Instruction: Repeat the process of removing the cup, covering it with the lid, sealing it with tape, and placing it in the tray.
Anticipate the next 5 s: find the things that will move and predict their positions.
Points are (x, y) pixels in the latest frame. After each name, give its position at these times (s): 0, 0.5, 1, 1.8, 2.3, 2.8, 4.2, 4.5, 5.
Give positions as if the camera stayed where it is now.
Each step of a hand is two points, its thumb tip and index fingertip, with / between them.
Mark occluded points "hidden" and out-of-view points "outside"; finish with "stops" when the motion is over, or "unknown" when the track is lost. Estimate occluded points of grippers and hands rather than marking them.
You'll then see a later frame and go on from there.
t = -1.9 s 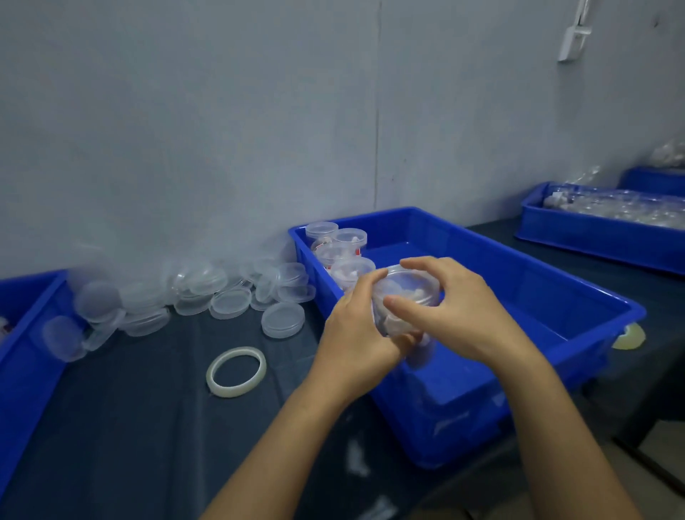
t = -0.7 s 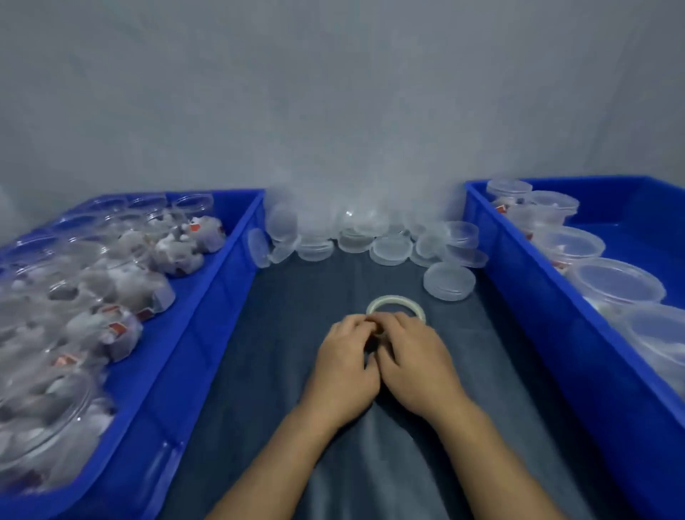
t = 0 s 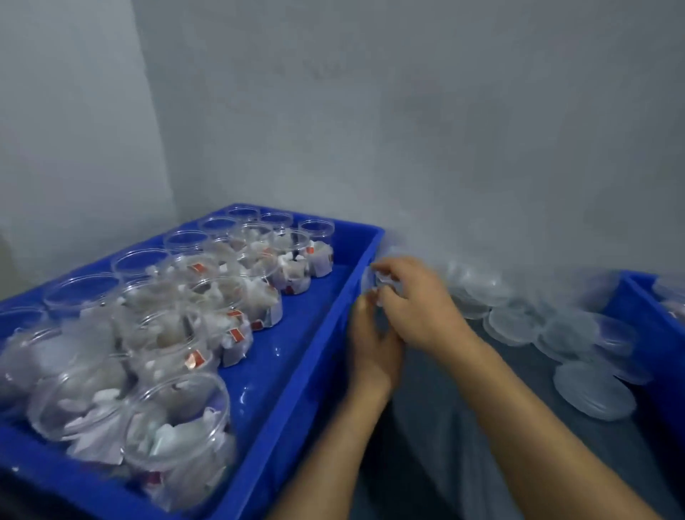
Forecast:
clear plastic jar of tea bags: (291, 263) (292, 262) (328, 227) (445, 341) (455, 347) (461, 349) (478, 372) (478, 372) (477, 392)
translucent round plastic lid: (594, 387) (594, 387) (594, 387) (594, 387) (583, 383) (567, 350) (513, 348) (511, 349) (509, 355)
right hand: (383, 289)/(370, 269) (314, 255)/(294, 239) (366, 211)/(356, 211) (482, 347)/(470, 317) (562, 388)/(608, 383) (553, 351)/(573, 338) (521, 357)/(509, 332) (523, 361)/(507, 334) (529, 366)/(502, 340)

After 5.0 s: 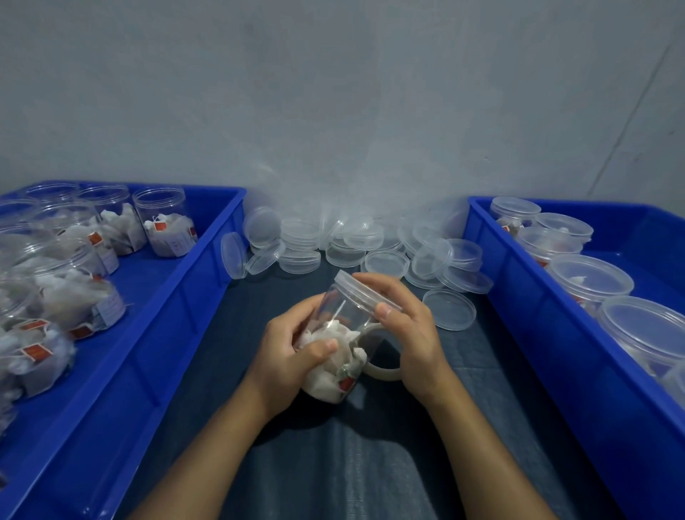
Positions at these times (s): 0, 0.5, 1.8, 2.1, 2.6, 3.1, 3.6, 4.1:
clear plastic jar of tea bags: (340, 340) (340, 318) (344, 317) (344, 317) (344, 316) (343, 314) (344, 311) (310, 304)
translucent round plastic lid: (366, 295) (367, 288) (370, 290) (369, 290) (369, 288) (368, 287) (367, 282) (307, 270)
left hand: (335, 335)/(339, 301) (347, 341)/(334, 269) (351, 345)/(340, 272) (353, 347)/(342, 273) (352, 344)/(341, 272) (353, 346)/(337, 270) (362, 338)/(335, 267) (336, 320)/(272, 259)
right hand: (376, 302)/(357, 281) (365, 297)/(360, 270) (383, 293)/(370, 273) (376, 293)/(368, 269) (371, 301)/(371, 262) (362, 295)/(364, 271) (355, 293)/(365, 267) (363, 368)/(374, 360)

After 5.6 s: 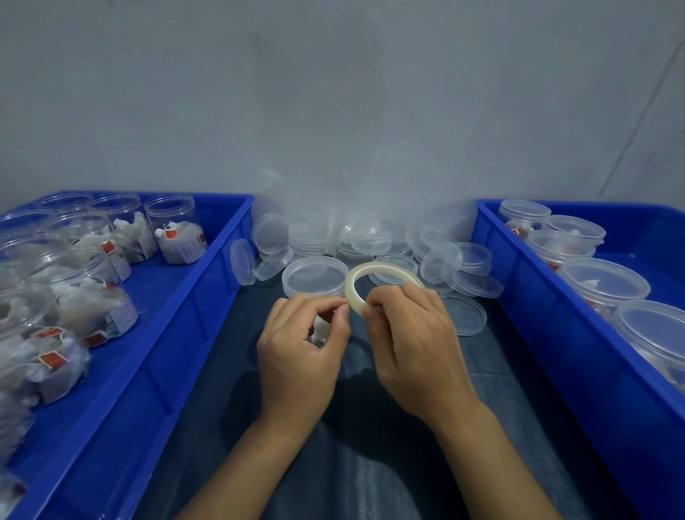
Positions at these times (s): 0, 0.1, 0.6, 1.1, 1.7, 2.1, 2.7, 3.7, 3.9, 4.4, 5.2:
clear plastic jar of tea bags: (318, 309) (318, 309) (318, 309) (318, 310) (323, 315) (329, 317) (329, 316) (325, 326) (324, 326) (320, 330) (332, 344)
translucent round plastic lid: (315, 277) (315, 277) (315, 277) (316, 277) (325, 282) (332, 284) (332, 284) (326, 288) (325, 288) (322, 288) (336, 292)
roll of clear tape: (384, 288) (386, 289) (392, 289) (392, 293) hidden hidden (386, 319) (383, 319) (381, 318) (374, 310) (383, 316)
left hand: (340, 310)/(343, 311) (339, 310)/(341, 313) (337, 315)/(336, 320) (328, 316)/(293, 278) (355, 328)/(321, 264) (357, 333)/(328, 268) (357, 332)/(329, 269) (341, 308)/(324, 285) (338, 307)/(323, 284) (334, 304)/(317, 283) (344, 305)/(329, 279)
right hand: (377, 306)/(377, 315) (378, 304)/(379, 312) (374, 307)/(363, 302) (373, 307)/(369, 311) (364, 314)/(368, 322) (371, 310)/(376, 319) (366, 309)/(373, 318) (351, 314)/(376, 291) (352, 310)/(375, 286) (376, 313)/(371, 280) (379, 307)/(367, 286)

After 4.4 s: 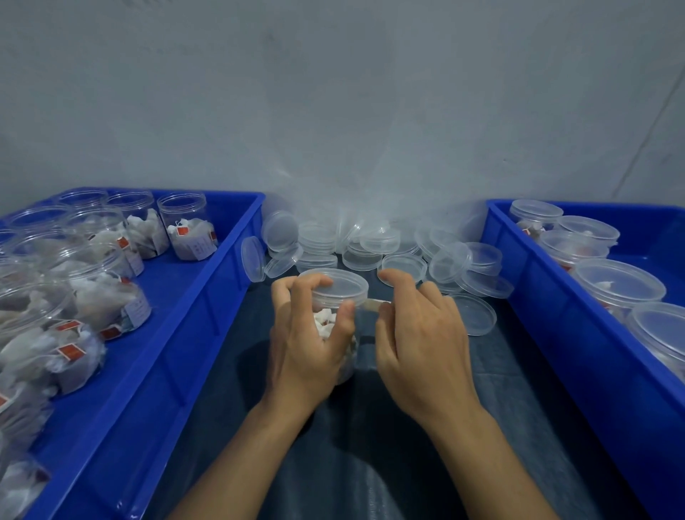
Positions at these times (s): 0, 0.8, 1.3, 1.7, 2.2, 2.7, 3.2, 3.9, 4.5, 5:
clear plastic jar of tea bags: (332, 327) (344, 341) (334, 337) (335, 340) (339, 347) (342, 338) (338, 335) (338, 338) (339, 329) (338, 319)
translucent round plastic lid: (334, 285) (348, 290) (335, 287) (339, 290) (346, 295) (350, 289) (346, 287) (345, 290) (347, 286) (347, 282)
roll of clear tape: (387, 308) (396, 314) (402, 318) (402, 306) (402, 313) (399, 310) (395, 308) (404, 320) (403, 328) (394, 312)
left hand: (346, 301)/(329, 281) (356, 302)/(341, 277) (332, 293)/(327, 274) (334, 293)/(333, 280) (335, 294)/(329, 273) (329, 287)/(322, 288) (343, 288)/(321, 284) (331, 287)/(321, 284) (330, 294)/(321, 286) (370, 325)/(317, 274)

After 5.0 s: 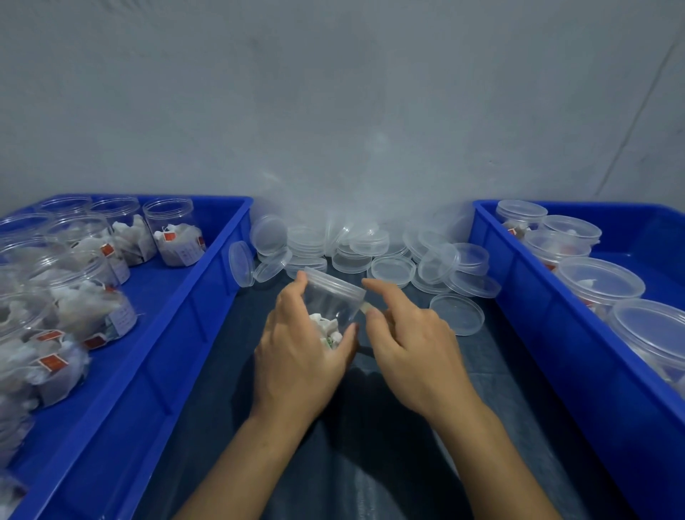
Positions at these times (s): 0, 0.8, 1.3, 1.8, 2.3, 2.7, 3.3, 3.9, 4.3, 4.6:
clear plastic jar of tea bags: (325, 323) (332, 330) (329, 336) (311, 338) (318, 341) (322, 342) (310, 339) (319, 345) (321, 345) (322, 340)
translucent round plastic lid: (334, 285) (341, 287) (341, 291) (315, 292) (326, 293) (331, 295) (317, 293) (326, 296) (329, 296) (333, 297)
roll of clear tape: (380, 314) (401, 321) (388, 322) (375, 323) (386, 324) (387, 325) (379, 325) (386, 327) stops
left hand: (357, 328)/(303, 278) (359, 330)/(313, 285) (358, 317)/(317, 292) (323, 290)/(295, 294) (330, 296)/(303, 293) (325, 293)/(311, 297) (316, 288)/(305, 301) (318, 288)/(318, 304) (332, 299)/(305, 281) (335, 300)/(305, 273)
right hand: (374, 311)/(361, 282) (380, 304)/(371, 286) (370, 311)/(366, 295) (355, 310)/(348, 283) (362, 312)/(361, 286) (363, 313)/(359, 294) (357, 310)/(348, 288) (364, 308)/(352, 284) (363, 312)/(354, 289) (373, 316)/(352, 288)

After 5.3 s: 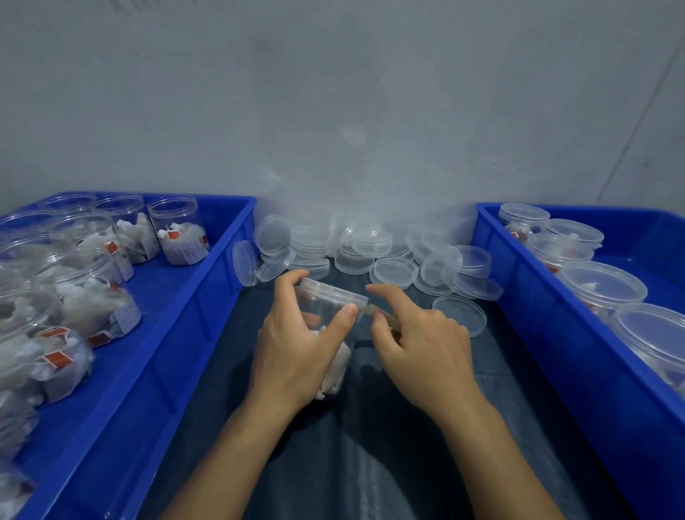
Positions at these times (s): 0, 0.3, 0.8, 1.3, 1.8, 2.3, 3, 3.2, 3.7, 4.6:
roll of clear tape: (391, 322) (393, 323) (400, 327) (396, 329) (379, 324) (389, 327) (379, 323) (377, 319) (385, 328) (380, 328)
left hand: (350, 310)/(313, 273) (350, 310)/(317, 276) (357, 317)/(319, 277) (348, 313)/(319, 279) (356, 313)/(310, 269) (332, 296)/(316, 272) (334, 296)/(311, 269) (346, 299)/(316, 270) (325, 294)/(312, 274) (338, 302)/(307, 283)
right hand: (379, 315)/(366, 286) (377, 314)/(365, 285) (381, 311)/(364, 294) (370, 315)/(362, 297) (375, 309)/(355, 294) (370, 313)/(357, 293) (368, 318)/(356, 296) (381, 326)/(355, 294) (368, 316)/(359, 290) (365, 318)/(355, 294)

